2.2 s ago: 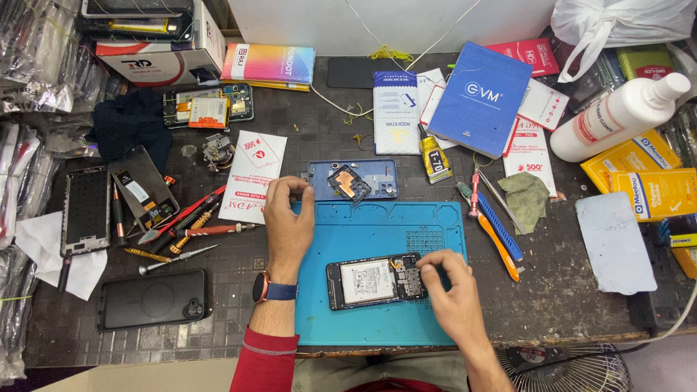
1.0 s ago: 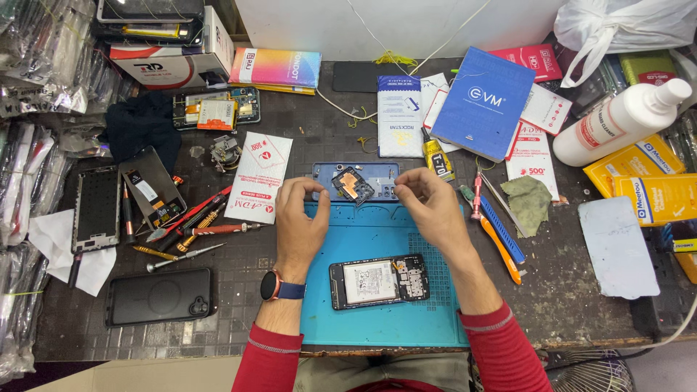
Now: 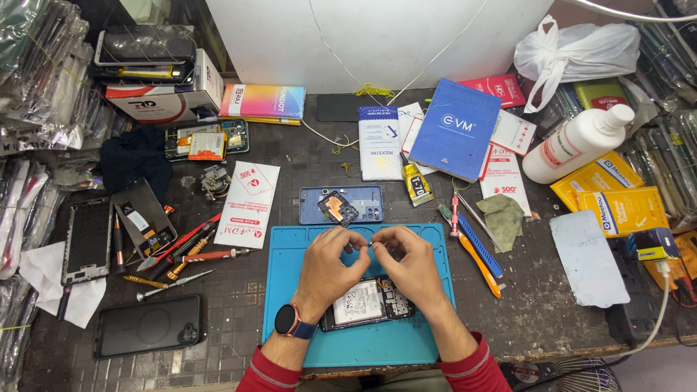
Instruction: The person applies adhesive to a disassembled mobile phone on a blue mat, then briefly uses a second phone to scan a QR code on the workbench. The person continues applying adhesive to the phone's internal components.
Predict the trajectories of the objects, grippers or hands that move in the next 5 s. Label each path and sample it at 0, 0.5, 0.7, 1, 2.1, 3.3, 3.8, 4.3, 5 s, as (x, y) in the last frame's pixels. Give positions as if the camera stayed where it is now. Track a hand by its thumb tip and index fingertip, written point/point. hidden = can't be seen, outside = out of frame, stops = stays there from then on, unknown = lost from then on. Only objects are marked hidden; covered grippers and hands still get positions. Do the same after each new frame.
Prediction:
tiny black phone component: (369, 245) (367, 251) (367, 253) (366, 257) (362, 251) (365, 258) (362, 257) (353, 247) (356, 247)
left hand: (365, 251)/(361, 247) (365, 258)/(356, 258) (364, 259)/(355, 259) (363, 263)/(354, 263) (360, 257)/(354, 257) (362, 262)/(356, 263) (357, 260)/(352, 263) (350, 251)/(346, 255) (355, 256)/(347, 256)
right hand: (376, 247)/(377, 241) (371, 252)/(373, 246) (372, 255)/(375, 249) (370, 259)/(376, 253) (376, 258)/(378, 252) (370, 255)/(374, 252) (371, 256)/(374, 252) (382, 264)/(380, 261) (390, 212)/(396, 205)

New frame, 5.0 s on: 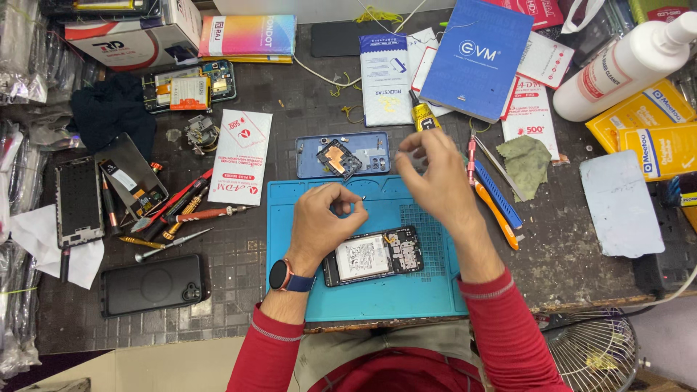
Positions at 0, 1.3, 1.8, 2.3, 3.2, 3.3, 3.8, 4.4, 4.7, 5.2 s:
yellow and silver glue tube: (426, 120) hidden (484, 228) (564, 221) (426, 260) (423, 260) (420, 263) (421, 260) (422, 259) (479, 243)
black glue tube cap: (414, 98) (443, 196) (433, 240) stops
tiny black phone component: (363, 197) (360, 196) (359, 194) (350, 187) (331, 179) stops
left hand: (361, 207)/(353, 207) (358, 204)/(352, 200) (356, 202)/(351, 200) (345, 193)/(340, 191) (328, 182)/(324, 180) stops
right hand: (400, 158)/(407, 149) (448, 205)/(452, 203) (486, 221)/(494, 194) (564, 236)/(579, 231) (425, 262)/(424, 250) (423, 262)/(422, 250) (422, 265)/(418, 252) (421, 260)/(421, 252) (422, 260)/(423, 253) (486, 241)/(494, 231)

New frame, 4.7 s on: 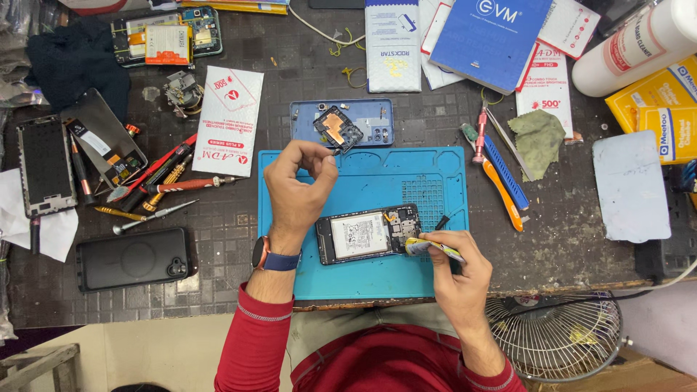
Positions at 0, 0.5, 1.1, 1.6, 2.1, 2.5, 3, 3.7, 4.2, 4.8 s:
yellow and silver glue tube: (432, 247) (494, 231) (506, 208) (506, 208) (506, 208) (506, 208) (506, 208) (506, 208) (506, 208) (514, 208)
tiny black phone component: (334, 154) (336, 154) (359, 176) (404, 219) (401, 246) (396, 245) (398, 244) hidden hidden hidden
left hand: (332, 157)/(327, 156) (332, 158)/(327, 157) (350, 180)/(349, 175) (399, 230)/(398, 221) (379, 200)/(379, 197) (374, 194)/(374, 184) (372, 188)/(370, 178) (370, 188)/(369, 176) (370, 183)/(371, 173) (371, 183)/(371, 170)
right hand: (428, 243)/(430, 236) (498, 225)/(507, 214) (493, 220)/(497, 210) (407, 223)/(409, 211) (412, 254)/(409, 244) (404, 253)/(404, 246) (413, 250)/(404, 240) (415, 280)/(399, 245) (450, 235)/(451, 223) (487, 254)/(480, 240)

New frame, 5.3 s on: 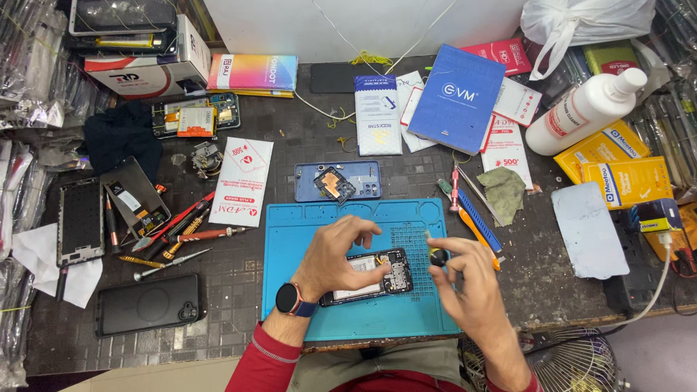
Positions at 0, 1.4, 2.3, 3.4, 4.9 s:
yellow and silver glue tube: (438, 256) (355, 243) (367, 234) (387, 240) (386, 242)
black glue tube cap: hidden (425, 224) (421, 225) (406, 243) (405, 243)
left hand: (386, 267)/(375, 233) (375, 243)/(367, 242) (377, 237)/(365, 225) (397, 256)/(389, 238) (399, 260)/(389, 242)
right hand: (431, 268)/(453, 273) (415, 226)/(417, 207) (420, 228)/(422, 215) (411, 240)/(420, 228) (403, 248)/(413, 235)

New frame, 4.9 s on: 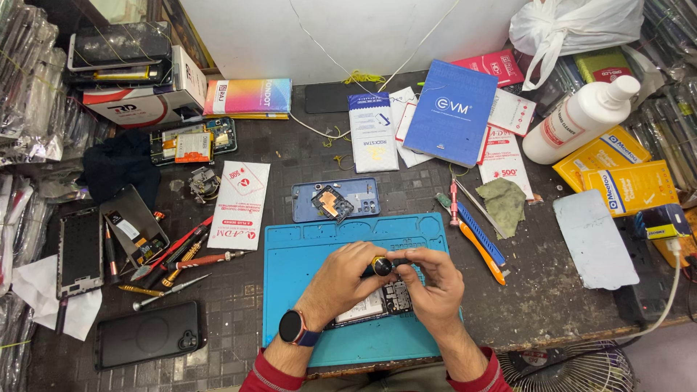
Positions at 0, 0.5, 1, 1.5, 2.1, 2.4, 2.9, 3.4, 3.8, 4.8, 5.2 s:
black glue tube cap: (401, 262) (400, 270) (400, 268) (398, 269) hidden hidden hidden hidden (378, 257) (379, 259) (417, 250)
left hand: (396, 280)/(385, 261) (394, 281)/(384, 263) (395, 282)/(385, 262) (394, 282)/(386, 262) (388, 280)/(384, 263) (386, 278)/(383, 260) (383, 276)/(382, 258) (376, 275)/(378, 247) (374, 276)/(377, 249) (377, 275)/(381, 249) (385, 275)/(379, 249)
right hand: (399, 267)/(409, 253) (403, 276)/(412, 262) (401, 272)/(410, 260) (399, 274)/(408, 262) (385, 274)/(387, 268) (380, 275)/(384, 267) (383, 271)/(381, 261) (378, 271)/(378, 247) (376, 269)/(389, 250) (377, 269)/(388, 251) (401, 261)/(432, 242)

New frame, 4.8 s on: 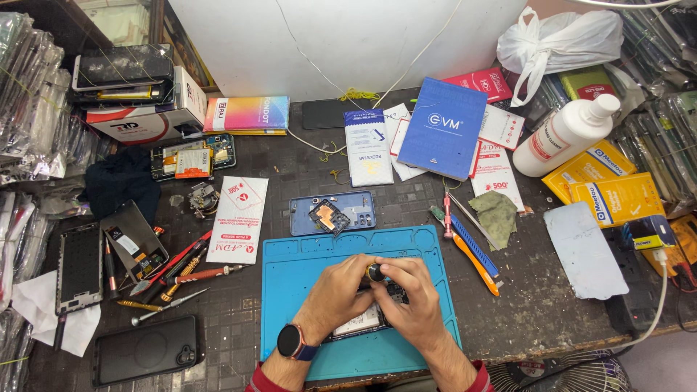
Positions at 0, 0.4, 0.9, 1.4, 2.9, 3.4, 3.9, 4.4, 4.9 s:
yellow and silver glue tube: (374, 272) (384, 269) (428, 261) (438, 234) (416, 249) stops
black glue tube cap: (377, 272) (413, 263) (431, 226) (435, 207) (429, 219) stops
metal tweezers: (470, 220) (470, 220) (470, 220) (470, 220) (470, 220) (472, 209) (509, 258) (478, 298) (449, 309)
left hand: (374, 289)/(378, 263) (383, 288)/(376, 263) (381, 277)/(374, 263) (343, 247)/(329, 237) (391, 319)/(391, 303) (388, 312)/(391, 299) stops
right hand: (375, 282)/(385, 265) (398, 274)/(428, 255) (441, 247)/(436, 237) (439, 250)/(444, 223) (489, 255)/(487, 243) (476, 209)/(484, 209) (512, 260)/(514, 231) (457, 292)/(440, 277) (431, 313)/(426, 302)

